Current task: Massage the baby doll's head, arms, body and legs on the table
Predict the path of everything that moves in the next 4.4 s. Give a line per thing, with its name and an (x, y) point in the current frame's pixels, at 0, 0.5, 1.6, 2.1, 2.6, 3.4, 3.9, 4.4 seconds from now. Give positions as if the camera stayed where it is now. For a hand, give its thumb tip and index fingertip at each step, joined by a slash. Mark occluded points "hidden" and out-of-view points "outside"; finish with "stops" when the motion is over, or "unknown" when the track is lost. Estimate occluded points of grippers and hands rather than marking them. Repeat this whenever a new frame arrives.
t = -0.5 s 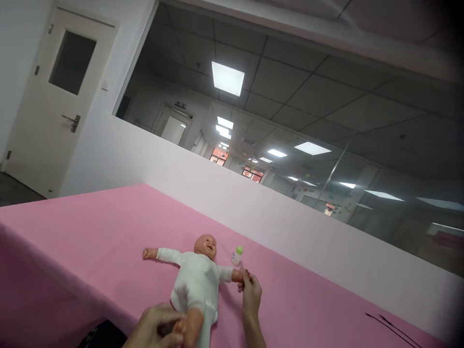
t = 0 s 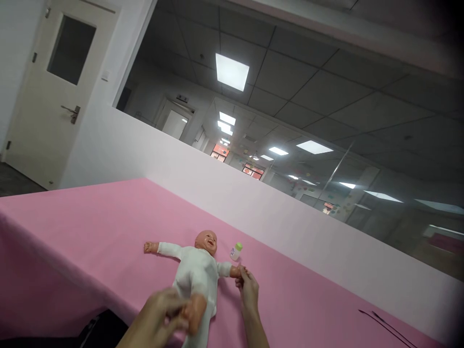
left hand: (191, 316)/(184, 329) (190, 303)/(181, 317) (182, 307)/(175, 319) (188, 307)/(184, 322) (185, 304)/(177, 312) (166, 336)/(158, 345) (187, 282)/(181, 290) (171, 298)/(166, 306)

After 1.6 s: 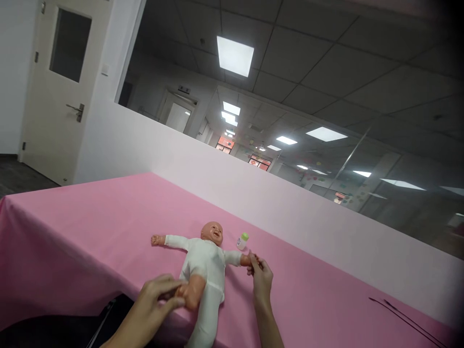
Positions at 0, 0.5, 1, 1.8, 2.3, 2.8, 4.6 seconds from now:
left hand: (188, 295)/(181, 306) (193, 295)/(190, 308) (191, 292)/(183, 298) (173, 321)/(165, 329) (192, 271)/(186, 279) (177, 286)/(172, 294) (177, 317)/(184, 311)
right hand: (248, 252)/(248, 260) (243, 255)/(245, 265) (240, 253)/(240, 260) (246, 260)/(247, 268) (242, 257)/(243, 264) (248, 256)/(249, 262) (225, 273)/(222, 273)

